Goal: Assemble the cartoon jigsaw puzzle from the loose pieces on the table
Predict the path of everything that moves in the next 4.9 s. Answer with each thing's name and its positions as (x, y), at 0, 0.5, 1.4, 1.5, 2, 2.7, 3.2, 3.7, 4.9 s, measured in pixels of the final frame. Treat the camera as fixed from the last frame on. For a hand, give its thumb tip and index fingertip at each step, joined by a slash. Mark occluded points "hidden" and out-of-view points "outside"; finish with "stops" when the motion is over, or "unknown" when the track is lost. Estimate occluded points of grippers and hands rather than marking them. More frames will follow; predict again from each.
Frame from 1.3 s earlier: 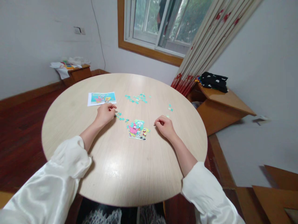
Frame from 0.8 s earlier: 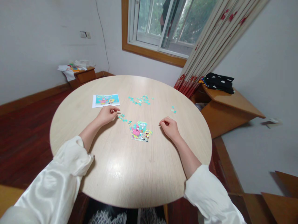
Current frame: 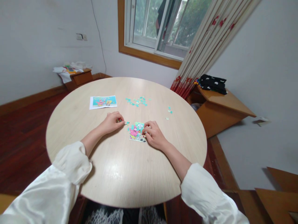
small turquoise jigsaw piece: (127, 123) (127, 123) (128, 123) (128, 123) (130, 123) (133, 123) (138, 126) (141, 132) (141, 133)
left hand: (125, 122)/(124, 123) (127, 125)/(128, 122) (126, 124)/(126, 123) (127, 123)/(126, 123) (129, 124)/(128, 123) (132, 123)/(131, 124) (138, 127)/(135, 126) (139, 134)/(135, 133) (139, 135)/(135, 134)
right hand: (147, 132)/(143, 135) (150, 128)/(145, 132) (149, 128)/(146, 131) (149, 128)/(146, 131) (141, 124)/(138, 124) (136, 127)/(132, 124) (142, 128)/(139, 127) (143, 133)/(143, 134) (143, 134)/(142, 135)

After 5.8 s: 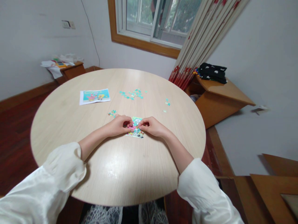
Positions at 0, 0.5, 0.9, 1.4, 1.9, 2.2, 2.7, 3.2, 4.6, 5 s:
small turquoise jigsaw piece: (136, 128) (137, 127) (138, 127) (139, 121) (138, 123) (138, 128) (138, 130) (138, 129) (139, 126) (145, 114)
left hand: (135, 130)/(130, 129) (135, 130)/(131, 129) (141, 136)/(133, 133) (138, 125)/(136, 128) (137, 124)/(135, 128) (138, 126)/(135, 130) (137, 133)/(131, 131) (137, 133)/(131, 132) (136, 133)/(131, 131) (136, 129)/(130, 130)
right hand: (138, 128)/(138, 130) (136, 129)/(139, 130) (138, 128)/(136, 129) (139, 121)/(139, 120) (137, 123)/(138, 122) (136, 128)/(139, 125) (138, 131)/(140, 129) (137, 129)/(138, 130) (138, 127)/(137, 125) (147, 112)/(146, 112)

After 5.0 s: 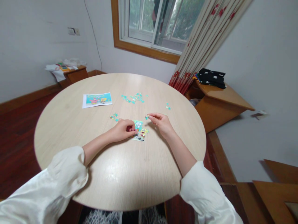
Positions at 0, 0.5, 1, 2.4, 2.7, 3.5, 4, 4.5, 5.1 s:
small turquoise jigsaw piece: (146, 118) (154, 115) (151, 119) stops
left hand: (137, 132)/(131, 133) (112, 107)/(111, 110) (112, 108)/(111, 111) (140, 137)/(141, 127) (140, 134)/(140, 124) (162, 155)/(162, 140) stops
right hand: (148, 116)/(147, 116) (155, 114)/(155, 114) (156, 119)/(153, 118) (173, 109)/(170, 107) (172, 107)/(170, 105) (172, 106)/(170, 105) (156, 108)/(152, 109) (152, 121)/(149, 118) (149, 119)/(148, 116)

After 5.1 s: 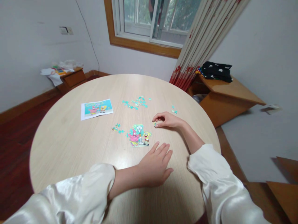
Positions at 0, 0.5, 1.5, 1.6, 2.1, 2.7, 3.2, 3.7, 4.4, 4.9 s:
small turquoise jigsaw piece: (155, 124) (156, 124) (141, 134) (141, 134) (140, 135) (141, 136) (146, 123) (148, 121) stops
right hand: (154, 127)/(153, 123) (154, 127)/(154, 123) (142, 136)/(142, 135) (141, 136)/(142, 135) (141, 138)/(142, 138) (141, 138)/(141, 138) (147, 121)/(146, 122) (149, 119)/(148, 120) (150, 117)/(149, 118) (149, 118)/(150, 117)

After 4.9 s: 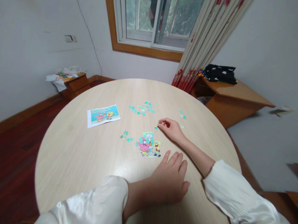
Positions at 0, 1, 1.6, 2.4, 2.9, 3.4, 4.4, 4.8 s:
small turquoise jigsaw piece: (157, 128) (156, 128) (157, 129) (159, 128) (163, 135) (167, 140) (163, 141) (163, 144)
left hand: (190, 184)/(185, 161) (190, 182)/(186, 160) (190, 182)/(186, 160) (190, 183)/(185, 161) (172, 169)/(174, 166) (152, 156)/(158, 147) stops
right hand: (158, 124)/(158, 123) (156, 129)/(154, 128) (159, 130)/(155, 128) (160, 129)/(156, 126) (163, 136)/(160, 134) (167, 143)/(165, 141) (164, 141)/(162, 142) (162, 144)/(161, 143)

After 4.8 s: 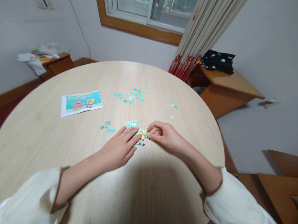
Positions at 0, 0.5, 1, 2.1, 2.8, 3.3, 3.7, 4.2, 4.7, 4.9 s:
left hand: (135, 147)/(142, 136) (135, 146)/(142, 136) (135, 146)/(142, 136) (134, 146)/(145, 138) (135, 145)/(143, 135) (107, 114)/(103, 122) (99, 111)/(96, 115) (101, 124)/(101, 124) (104, 130)/(101, 127) (104, 129)/(102, 128)
right hand: (147, 136)/(147, 134) (147, 135)/(146, 137) (145, 135)/(146, 136) (148, 136)/(149, 136) (169, 112)/(171, 113) (181, 109)/(183, 110) stops

